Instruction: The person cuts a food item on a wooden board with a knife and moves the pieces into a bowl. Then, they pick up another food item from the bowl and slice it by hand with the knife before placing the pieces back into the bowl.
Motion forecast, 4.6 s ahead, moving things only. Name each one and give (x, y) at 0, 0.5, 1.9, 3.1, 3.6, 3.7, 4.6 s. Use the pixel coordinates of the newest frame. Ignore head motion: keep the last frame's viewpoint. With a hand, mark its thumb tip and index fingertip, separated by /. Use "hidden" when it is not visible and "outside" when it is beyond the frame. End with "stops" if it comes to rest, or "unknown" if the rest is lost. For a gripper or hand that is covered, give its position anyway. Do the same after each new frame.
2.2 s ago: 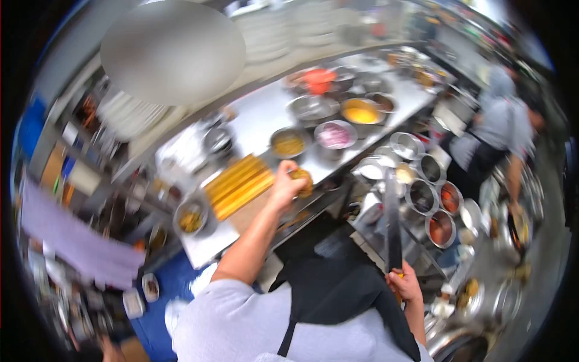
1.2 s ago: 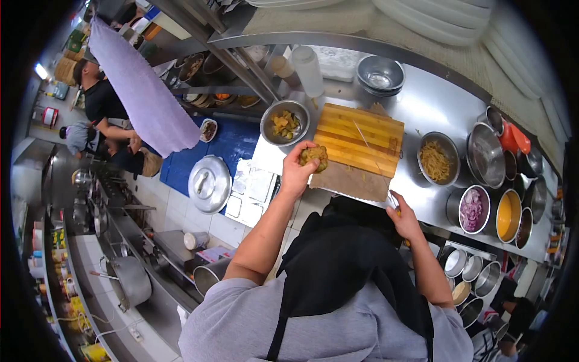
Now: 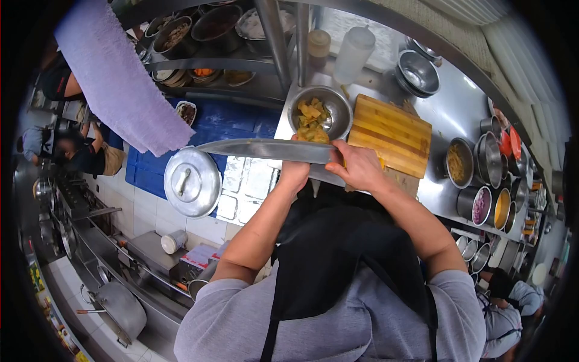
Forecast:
large knife with yellow handle: (289, 151) (295, 144) (333, 123) (353, 122) (363, 103) (369, 102) (370, 119)
yellow-green pickled vegetable chunk: (312, 137) (313, 136) (331, 154) (313, 134) (308, 130) (309, 125) (321, 121)
left hand: (315, 145)/(310, 132) (312, 145)/(309, 134) (327, 168)/(330, 121) (314, 131)/(311, 115) (312, 122)/(304, 112) (311, 120)/(304, 107) (323, 126)/(312, 101)
right hand: (325, 167)/(336, 145) (329, 160)/(341, 143) (350, 145)/(361, 112) (381, 169)/(384, 149) (382, 151)/(384, 136) (387, 151)/(389, 136) (388, 163)/(387, 150)

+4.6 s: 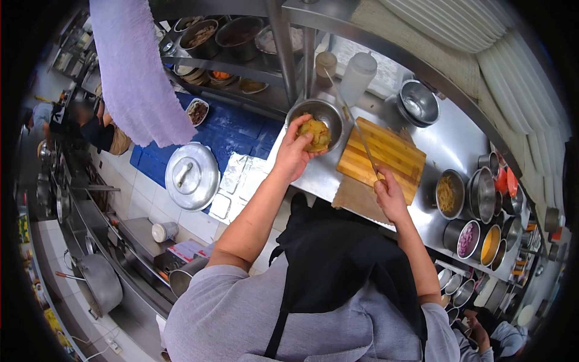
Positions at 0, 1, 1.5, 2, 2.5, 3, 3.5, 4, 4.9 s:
large knife with yellow handle: (362, 139) (365, 152) (360, 157) (372, 170) (369, 175) (301, 140) (286, 138) (296, 141) (335, 130)
yellow-green pickled vegetable chunk: (314, 135) (301, 122) (300, 128) (310, 146) (310, 124) (313, 130) (304, 131) (298, 151) (294, 132)
left hand: (314, 139)/(309, 116) (304, 126)/(299, 104) (300, 130)/(300, 115) (315, 152)/(312, 134) (309, 127)/(301, 104) (316, 145)/(315, 131) (304, 137)/(308, 136) (299, 144)/(303, 135) (296, 131)/(301, 122)
right hand: (374, 183)/(376, 171) (364, 185)/(366, 175) (360, 189)/(364, 178) (374, 205)/(377, 192) (376, 220)/(379, 206) (327, 172)/(339, 156) (313, 167)/(326, 150) (325, 169)/(334, 158) (349, 165)/(354, 166)

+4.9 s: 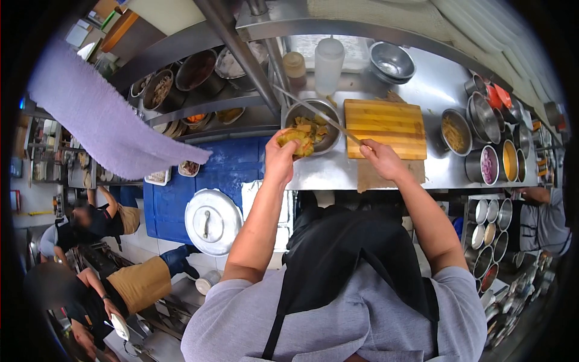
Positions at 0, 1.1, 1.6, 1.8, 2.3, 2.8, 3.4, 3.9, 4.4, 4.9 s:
large knife with yellow handle: (331, 122) (380, 130) (389, 134) (392, 133) (405, 143) (405, 148) (387, 142) (356, 141) (356, 140) (375, 148)
yellow-green pickled vegetable chunk: (297, 141) (289, 115) (265, 114) (307, 129) (283, 113) (298, 109) (294, 118) (289, 124) (295, 124) (322, 120)
left hand: (298, 140)/(298, 130) (300, 122)/(284, 112) (264, 118)/(258, 100) (315, 129)/(304, 118) (288, 109)/(280, 101) (300, 105)/(294, 94) (297, 115)/(290, 107) (295, 123)/(287, 116) (294, 119)/(290, 112) (324, 117)/(324, 100)
right hand: (360, 149)/(363, 147) (395, 162)/(387, 163) (405, 163)/(396, 164) (408, 167)/(399, 168) (414, 176)/(405, 175) (413, 183)/(405, 184) (401, 174)/(392, 173) (378, 174)/(374, 173) (380, 176)/(377, 175) (392, 180)/(388, 177)

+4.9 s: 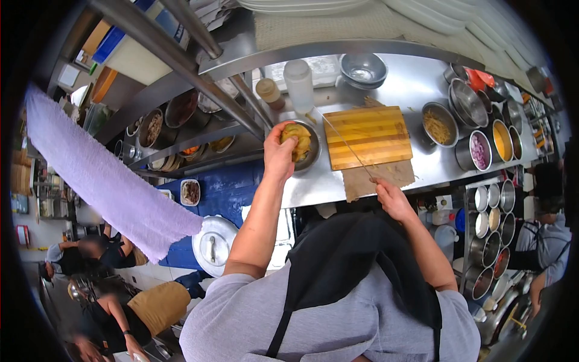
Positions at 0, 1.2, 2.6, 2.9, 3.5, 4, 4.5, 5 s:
large knife with yellow handle: (356, 157) (399, 163) (387, 165) (383, 165) (380, 162) (372, 148) (372, 162) (372, 172)
yellow-green pickled vegetable chunk: (296, 140) (365, 121) (363, 144) (362, 145) (361, 145) (359, 145) stops
left hand: (297, 138)/(295, 122) (363, 124)/(357, 103) (360, 152)/(358, 144) (357, 153)/(357, 145) (358, 154)/(356, 145) (357, 152)/(356, 145) (356, 153)/(353, 148) (354, 150)/(352, 148)
right hand: (375, 186)/(373, 183) (407, 201)/(405, 199) (397, 193)/(396, 168) (393, 194)/(392, 168) (389, 188)/(388, 164) (380, 171)/(379, 148) (380, 191)/(381, 167) (383, 201)/(383, 178)

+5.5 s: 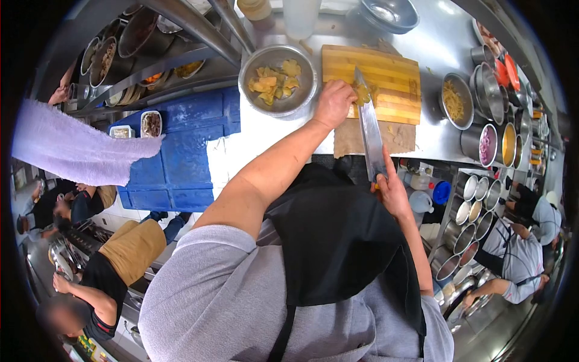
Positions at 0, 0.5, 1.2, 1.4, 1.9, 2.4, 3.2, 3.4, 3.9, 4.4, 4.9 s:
large knife with yellow handle: (371, 136) (371, 139) (369, 151) (384, 170) (411, 156) (393, 131) (391, 120) (390, 119) (386, 112) (378, 93) (375, 99)
yellow-green pickled vegetable chunk: (360, 93) (359, 90) (367, 92) (368, 93) (375, 97) (369, 93) (367, 94) stops
thin pickled vegetable slice: hidden hidden hidden (354, 72) (392, 83) stops
left hand: (353, 97)/(351, 96) (354, 97)/(351, 95) (350, 87)/(350, 77) (354, 83)/(353, 75) (391, 71)/(392, 64) (360, 99)/(363, 87) (361, 98)/(361, 86) (362, 98)/(361, 88) (361, 99)/(360, 88) stops
right hand: (382, 179)/(385, 148) (381, 180)/(385, 149) (381, 186)/(384, 154) (401, 208)/(402, 179) (412, 197)/(420, 169) (401, 173)/(405, 142) (404, 166)/(405, 134) (403, 163)/(404, 131) (397, 146)/(397, 114) (383, 122)/(387, 92) (380, 132)/(383, 104)

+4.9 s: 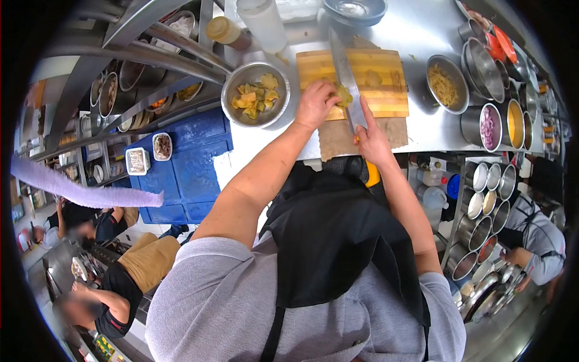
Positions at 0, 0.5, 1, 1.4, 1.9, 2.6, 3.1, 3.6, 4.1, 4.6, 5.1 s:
large knife with yellow handle: (352, 97) (354, 117) (353, 155) (371, 165) (408, 168) (369, 122) (361, 120) (350, 97) (350, 110) (351, 126) (363, 162)
thin pickled vegetable slice: hidden hidden hidden (338, 80) (373, 75) stops
left hand: (338, 99)/(333, 92) (334, 96)/(333, 93) (331, 97)/(331, 92) (336, 91)/(341, 81) (375, 74)/(377, 62) (340, 105)/(337, 93) (336, 98)/(334, 91) (336, 99)/(333, 92) (334, 99)/(332, 95) (332, 98)/(330, 97) (327, 91)/(328, 81)
right hand: (362, 129)/(361, 100) (365, 153)/(365, 124) (366, 182)/(365, 152) (392, 201)/(388, 170) (409, 210)/(418, 181) (384, 161)/(385, 129) (376, 161)/(375, 128) (360, 127)/(363, 97) (360, 146)/(361, 116) (364, 164)/(365, 133) (382, 197)/(378, 164)

